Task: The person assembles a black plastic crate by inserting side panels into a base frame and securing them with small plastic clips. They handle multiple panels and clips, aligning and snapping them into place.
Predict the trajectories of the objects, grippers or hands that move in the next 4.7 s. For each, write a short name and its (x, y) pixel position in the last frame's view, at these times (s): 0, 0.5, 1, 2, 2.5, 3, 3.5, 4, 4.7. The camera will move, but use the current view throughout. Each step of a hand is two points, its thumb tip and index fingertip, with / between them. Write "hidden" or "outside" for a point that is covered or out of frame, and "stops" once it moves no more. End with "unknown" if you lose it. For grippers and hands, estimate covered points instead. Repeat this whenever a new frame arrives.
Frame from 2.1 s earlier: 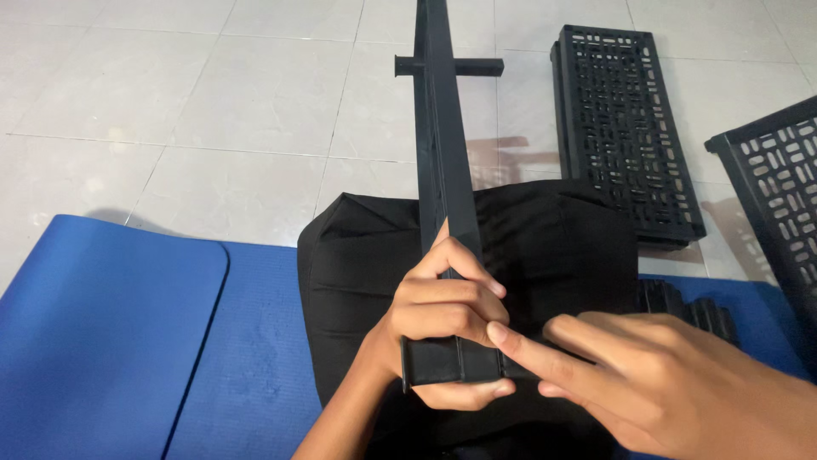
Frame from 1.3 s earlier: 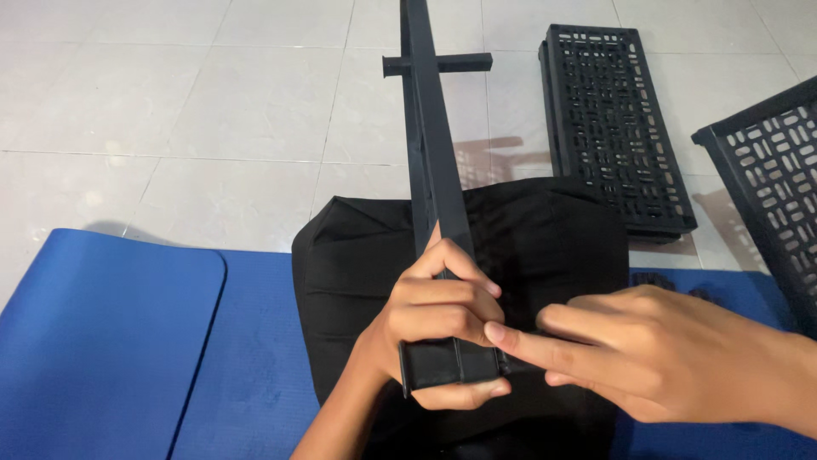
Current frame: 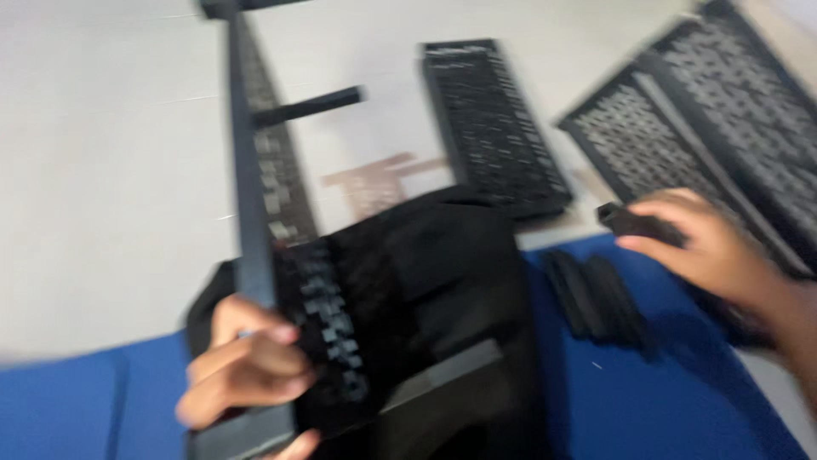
black perforated shelf panel: (281, 236) (309, 204) (326, 209) (241, 298) (260, 223) (206, 194) (165, 155) (179, 147) (171, 165)
black plastic tube: (645, 226) (632, 290) (642, 296) hidden hidden hidden hidden hidden hidden
black plastic tube: (440, 371) (451, 383) (465, 383) (431, 379) (433, 322) (466, 281) (470, 265) (484, 257) (488, 226)
black plastic tube: hidden (356, 7) (370, 10) (208, 100) (275, 142) (269, 149) (262, 157) (254, 168) hidden
black plastic tube: (309, 106) (360, 111) (370, 111) (256, 201) (308, 241) hidden hidden hidden hidden
black plastic foot cap: hidden (281, 12) (295, 10) (131, 123) (172, 166) (128, 220) (111, 226) (128, 209) (105, 215)
left hand: (311, 419)/(283, 383) (277, 325)/(267, 335) (317, 365)/(323, 368) (262, 288)/(246, 260) (190, 285)/(170, 249) (305, 418)/(240, 340) (246, 450)/(231, 364) (274, 446)/(256, 406) (328, 421)/(299, 386)
right hand: (636, 250)/(639, 220) (633, 309)/(651, 312) (651, 293)/(682, 289) (346, 451)/(347, 393) (347, 395)/(349, 343) (363, 369)/(363, 305) (363, 355)/(375, 302) (386, 344)/(408, 300) (411, 332)/(386, 274)

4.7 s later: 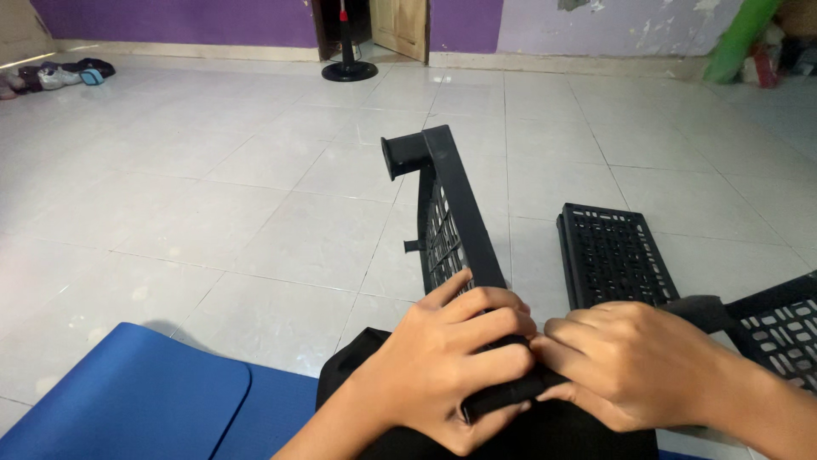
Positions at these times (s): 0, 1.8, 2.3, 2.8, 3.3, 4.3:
black perforated shelf panel: (454, 230) (492, 223) (471, 222) (453, 221) (444, 200) (392, 131)
black plastic tube: (645, 335) (814, 424) outside outside hidden hidden
black plastic tube: hidden (584, 227) (561, 229) (541, 231) (488, 232) (486, 230)
black plastic foot cap: (412, 245) hidden hidden hidden hidden (433, 299)
left hand: (521, 406)/(521, 368) (493, 313)/(485, 269) unknown
right hand: (558, 400)/(547, 346) outside outside outside (675, 370)/(686, 367) (474, 315)/(482, 295)

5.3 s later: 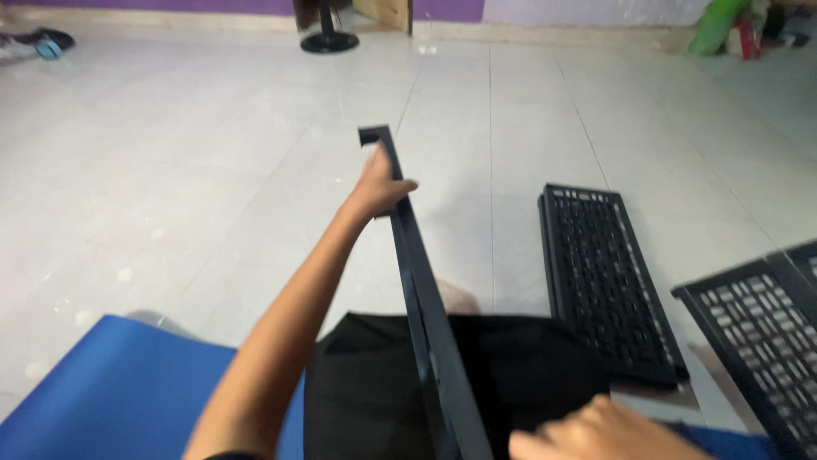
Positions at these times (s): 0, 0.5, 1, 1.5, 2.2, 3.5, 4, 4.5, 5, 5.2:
black perforated shelf panel: (428, 313) (430, 317) (406, 329) (401, 332) (405, 327) (422, 331) (471, 311) (623, 324) (615, 319) (615, 321)
black plastic tube: (556, 356) (612, 435) outside outside outside outside (685, 375) outside outside outside
left hand: (419, 178)/(393, 142) outside/(498, 412) outside/(466, 447) outside outside outside (588, 459)/(605, 415) (783, 345)/(743, 368) (769, 377)/(751, 382) (766, 382)/(756, 383)
right hand: outside/(538, 459) outside/(504, 433) outside outside outside outside (684, 411)/(686, 375) outside outside/(729, 449) (699, 451)/(726, 436)

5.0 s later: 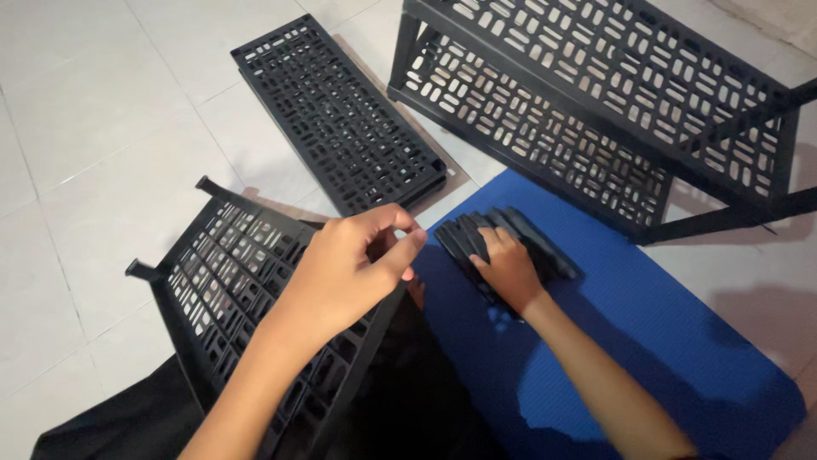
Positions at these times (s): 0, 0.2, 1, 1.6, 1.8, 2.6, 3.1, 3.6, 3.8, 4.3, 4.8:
black perforated shelf panel: (249, 313) (248, 319) outside outside outside outside outside outside outside outside outside
left hand: (416, 236)/(415, 243) (413, 249)/(414, 248) outside outside outside outside outside outside outside outside outside
right hand: (476, 255)/(484, 232) (472, 248)/(479, 222) outside outside outside outside outside outside outside outside outside

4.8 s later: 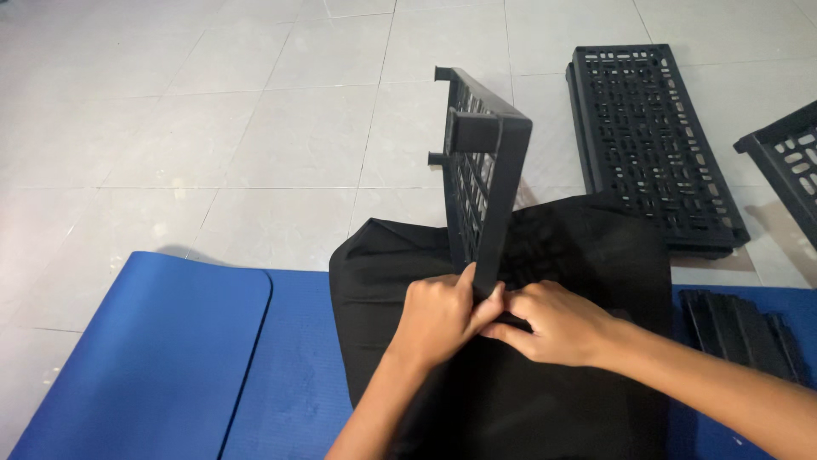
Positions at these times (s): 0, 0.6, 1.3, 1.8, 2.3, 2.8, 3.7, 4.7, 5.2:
black perforated shelf panel: (479, 185) (481, 183) (490, 181) (411, 165) (426, 167) (399, 178) (455, 166) (408, 195) (384, 204)
black plastic tube: (555, 319) (553, 318) (562, 319) outside outside hidden hidden hidden hidden
black plastic foot cap: hidden hidden hidden hidden hidden (352, 298) (557, 163) (547, 390) (518, 397)
left hand: (503, 287)/(477, 277) (506, 287)/(480, 280) (503, 285)/(484, 279) (400, 252)/(388, 262) (383, 249)/(386, 246) (301, 247)/(321, 240) (460, 232)/(482, 228) outside/(472, 375) (454, 439)/(442, 385)
right hand: (484, 333)/(496, 327) (488, 333)/(512, 324) (503, 325)/(512, 307) (812, 303)/outside (790, 330)/(810, 334) (633, 207)/(627, 208) (540, 155)/(528, 157) (526, 434)/(504, 356) (509, 441)/(487, 383)

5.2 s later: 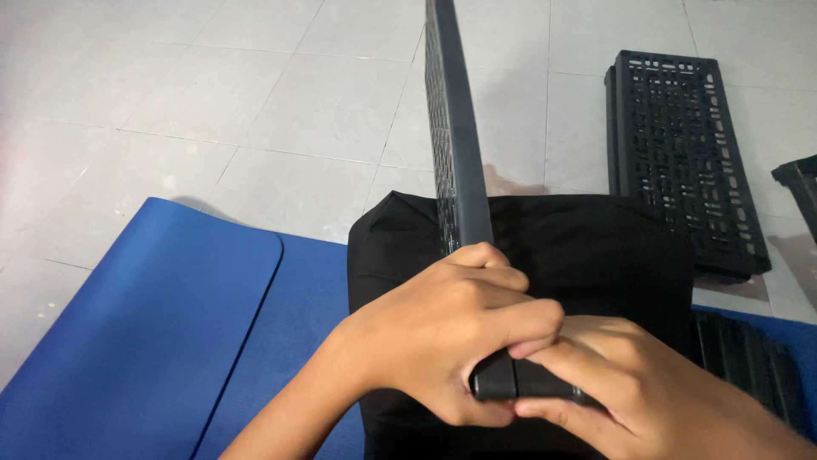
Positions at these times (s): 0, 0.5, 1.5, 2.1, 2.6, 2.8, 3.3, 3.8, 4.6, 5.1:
black perforated shelf panel: (457, 166) (544, 166) (605, 176) (470, 221) (426, 201) (436, 203) (443, 194) (452, 193) (464, 167) (457, 166)
black plastic foot cap: (551, 381) outside (712, 329) hidden hidden hidden hidden hidden hidden hidden
black plastic foot cap: hidden hidden (643, 364) (510, 350) (501, 327) (495, 325) (490, 323) (491, 323) (458, 315) (454, 307)
left hand: (497, 405)/(496, 351) (602, 351)/(604, 308) (597, 224)/(586, 222) (457, 141)/(476, 156) (482, 274)/(397, 196) (456, 295)/(414, 205) (451, 297)/(414, 201) (456, 296)/(423, 201) (428, 257)/(433, 186) (428, 249)/(425, 186)
right hand: (538, 421)/(520, 363) (786, 280)/(814, 261) (699, 327)/(730, 318) (517, 379)/(511, 326) (477, 344)/(477, 309) (474, 344)/(469, 309) (479, 341)/(478, 314) (477, 340)/(477, 312) (434, 331)/(432, 308) (437, 322)/(445, 293)

